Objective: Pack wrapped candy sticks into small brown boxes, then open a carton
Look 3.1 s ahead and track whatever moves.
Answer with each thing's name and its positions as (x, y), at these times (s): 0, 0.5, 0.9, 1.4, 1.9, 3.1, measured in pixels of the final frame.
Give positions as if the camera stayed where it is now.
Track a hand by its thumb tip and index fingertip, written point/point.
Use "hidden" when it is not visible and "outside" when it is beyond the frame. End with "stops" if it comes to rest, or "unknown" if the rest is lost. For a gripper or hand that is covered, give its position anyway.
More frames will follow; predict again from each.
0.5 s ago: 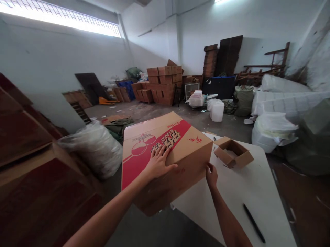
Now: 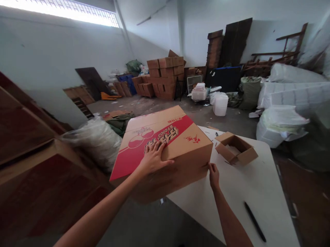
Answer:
large brown carton with red print: (164, 152) (165, 148) (170, 146) (169, 150) (161, 153) (93, 199)
left hand: (174, 161)/(165, 143) (190, 154)/(177, 138) (184, 155)/(174, 138) (184, 164)/(171, 142) (170, 160)/(163, 146) unknown
right hand: (209, 163)/(208, 166) (202, 171)/(202, 172) (200, 180)/(199, 184) (198, 192)/(196, 194) (168, 187)/(167, 187) (130, 173)/(125, 171)

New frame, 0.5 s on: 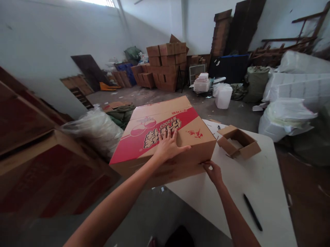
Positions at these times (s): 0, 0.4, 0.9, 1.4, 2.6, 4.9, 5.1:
large brown carton with red print: (165, 141) (170, 138) (168, 142) (160, 145) (91, 190) (131, 106) (135, 106)
left hand: (190, 147)/(177, 131) (185, 148)/(174, 131) (184, 158)/(171, 134) (169, 153)/(162, 139) unknown
right hand: (202, 164)/(202, 164) (199, 173)/(198, 176) (197, 184)/(195, 186) (168, 179)/(166, 178) (128, 166)/(123, 163) unknown

